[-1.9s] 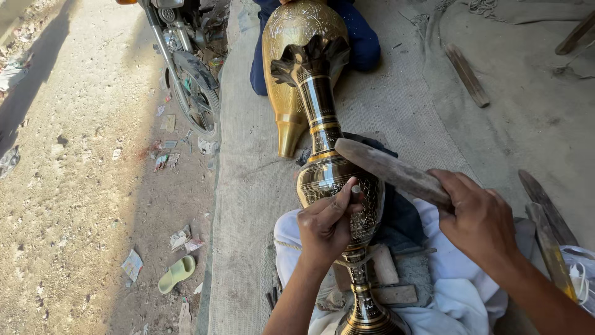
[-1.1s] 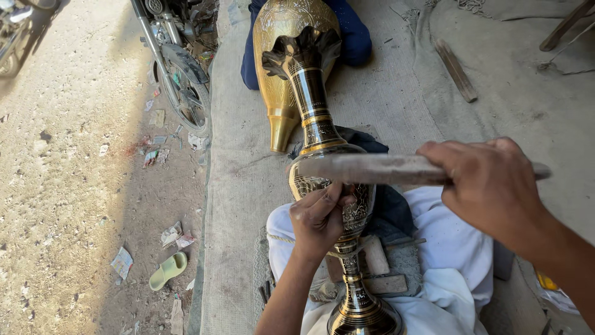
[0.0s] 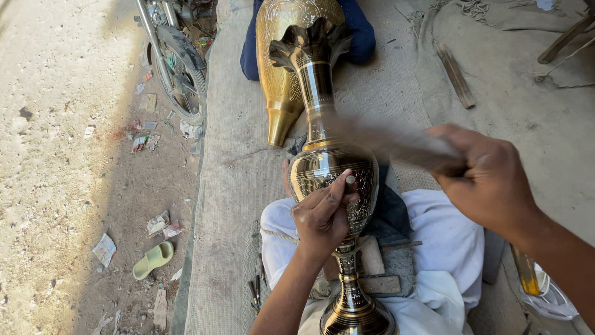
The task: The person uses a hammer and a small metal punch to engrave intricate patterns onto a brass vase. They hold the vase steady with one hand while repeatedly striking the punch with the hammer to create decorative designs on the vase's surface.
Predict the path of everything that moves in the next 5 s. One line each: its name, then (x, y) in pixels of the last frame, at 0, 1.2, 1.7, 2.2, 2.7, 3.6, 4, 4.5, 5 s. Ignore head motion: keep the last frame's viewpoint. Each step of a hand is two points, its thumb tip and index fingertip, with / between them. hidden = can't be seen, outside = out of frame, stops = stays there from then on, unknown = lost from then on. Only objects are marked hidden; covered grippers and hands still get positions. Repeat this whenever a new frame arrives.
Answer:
wooden mallet stick: (400, 144) (371, 156) (384, 150) (389, 133) (390, 125) (477, 59) (415, 130) (508, 66) (444, 86)
small metal punch: (350, 181) (346, 179) (345, 179) (344, 180) (345, 180) (346, 183) (345, 182) (337, 180) (338, 176)
left hand: (343, 195)/(347, 173) (337, 197)/(342, 172) (329, 199)/(340, 171) (326, 199)/(339, 170) (325, 202)/(339, 170) (332, 204)/(341, 170) (332, 201)/(342, 170) (320, 200)/(330, 166) (325, 195)/(331, 164)
right hand: (427, 168)/(422, 149) (419, 172)/(413, 147) (412, 174)/(407, 153) (406, 172)/(405, 152) (405, 167)/(407, 150) (409, 175)/(412, 150) (421, 186)/(423, 162) (420, 158)/(426, 133) (434, 172)/(420, 150)

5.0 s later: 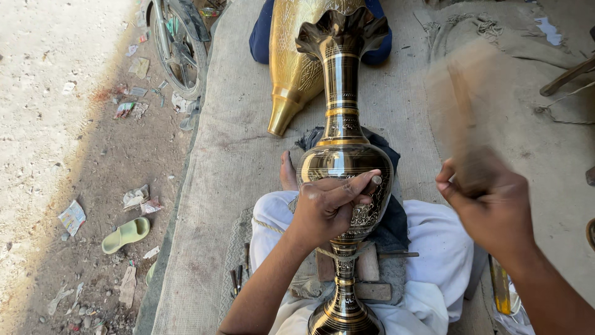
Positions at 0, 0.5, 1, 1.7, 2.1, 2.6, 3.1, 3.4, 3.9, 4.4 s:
wooden mallet stick: (470, 121) (399, 175) (399, 173) (406, 163) (406, 165) (413, 164) (425, 151) (503, 112) (519, 112) (489, 123)
small metal punch: (375, 182) hidden hidden (377, 182) (378, 180) (379, 178) (381, 176) (383, 176) stops
left hand: (357, 196)/(374, 172) (352, 198)/(372, 174) (345, 199)/(376, 171) (349, 197)/(376, 170) (355, 195)/(378, 163) (352, 195)/(376, 168) (352, 194)/(381, 165) (350, 194)/(382, 164) (351, 192)/(386, 162) (351, 192)/(387, 165)
right hand: (448, 190)/(441, 170) (446, 192)/(442, 167) (446, 193)/(445, 171) (456, 199)/(444, 171) (452, 178)/(449, 157) (449, 183)/(448, 160) (448, 180)/(449, 157) (446, 180)/(458, 156) (446, 182)/(453, 163) (455, 193)/(454, 167)

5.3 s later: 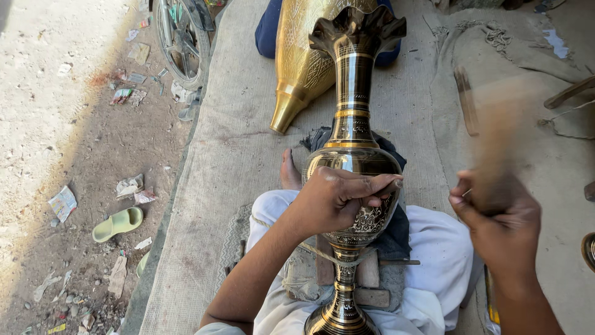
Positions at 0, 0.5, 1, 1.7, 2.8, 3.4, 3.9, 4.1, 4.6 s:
wooden mallet stick: (497, 149) (452, 160) (428, 171) (438, 190) (394, 189) (396, 157) (363, 144) (368, 160) (357, 158)
small metal punch: (394, 185) (397, 186) (400, 187) (405, 189) (355, 178) (349, 183) (340, 182) stops
left hand: (355, 197)/(394, 176) (355, 198)/(397, 178) (358, 199)/(404, 178) (362, 201)/(409, 180) (357, 189)/(358, 167) (350, 191)/(349, 169) (340, 191)/(342, 172) stops
right hand: (450, 197)/(461, 177) (447, 196)/(456, 178) (447, 201)/(454, 183) (481, 236)/(495, 210) (428, 232)/(439, 205) (433, 174)/(416, 148) (411, 173)/(408, 147) (415, 176)/(403, 154) (410, 175)/(404, 158)

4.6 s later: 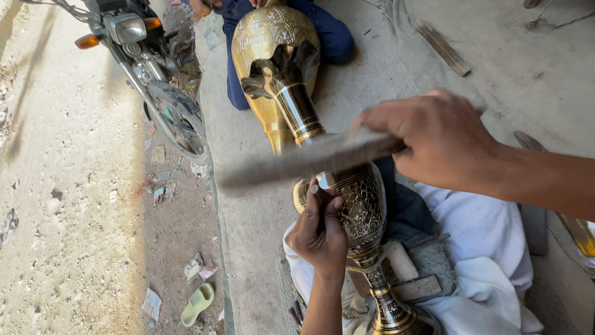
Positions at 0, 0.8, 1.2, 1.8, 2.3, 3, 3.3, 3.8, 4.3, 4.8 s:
wooden mallet stick: (339, 153) (334, 131) (335, 145) (348, 79) (340, 161) (467, 270) (464, 273) (460, 277) stops
small metal punch: (319, 192) (323, 193) (324, 192) (326, 190) (323, 193) (341, 256) (401, 246) (480, 232) (540, 221) hidden
left hand: (328, 200)/(315, 183) (332, 201)/(320, 183) (333, 200)/(323, 181) (335, 197)/(324, 179) (335, 200)/(324, 182) (349, 257)/(351, 248) (412, 289)/(423, 276) (270, 218)/(262, 211) (295, 213)/(288, 208) (304, 209)/(297, 209)
right hand: (386, 146)/(366, 131) (392, 156)/(365, 130) (385, 152)/(373, 135) (382, 149)/(366, 134) (407, 171)/(384, 142) (462, 244)/(474, 220) (433, 303)/(411, 248) (549, 209)/(590, 220) (518, 214)/(540, 211) (561, 234)/(557, 242)

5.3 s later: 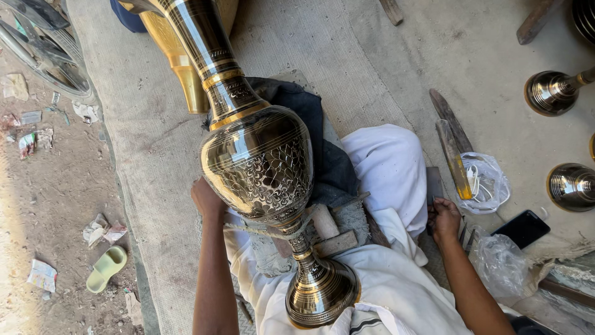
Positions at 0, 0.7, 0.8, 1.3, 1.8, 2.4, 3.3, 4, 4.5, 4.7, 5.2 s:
small metal punch: hidden hidden hidden hidden hidden hidden (343, 152) (331, 155) (329, 151) (325, 143) hidden
flat gray sharpening stone: (434, 191) (430, 198) (429, 195) (398, 119) (314, 121) (283, 92) stops
left hand: (225, 167)/(220, 175) (224, 167)/(216, 169) (227, 166)/(216, 170) (224, 165)/(216, 164) (226, 166)/(217, 163) (223, 167)/(216, 164) (215, 169)/(211, 158) stops
right hand: (433, 186)/(433, 183) (421, 196)/(443, 203) (418, 202)/(439, 196) (386, 146)/(421, 144) (318, 157)/(338, 129) (267, 74)/(312, 43) (334, 152)/(337, 153) (329, 156)/(335, 151) (323, 144)/(329, 143) (317, 143)/(324, 140) (311, 147)/(313, 128)

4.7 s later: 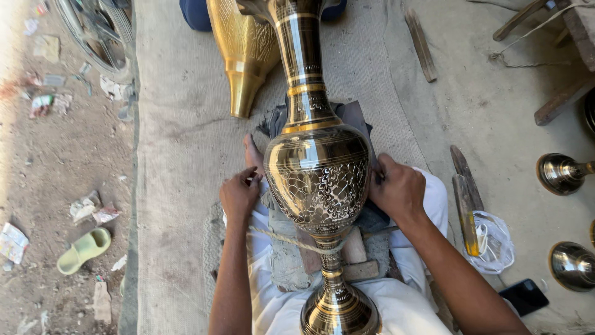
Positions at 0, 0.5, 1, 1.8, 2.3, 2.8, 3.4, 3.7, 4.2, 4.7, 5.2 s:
right hand: (371, 173)/(380, 172) (364, 176)/(370, 158) (363, 173)/(370, 159) (363, 171)/(369, 157) (363, 177)/(368, 160) (362, 168)/(367, 158) (363, 169)/(368, 159) (363, 169)/(368, 158) (366, 164)/(368, 155) stops

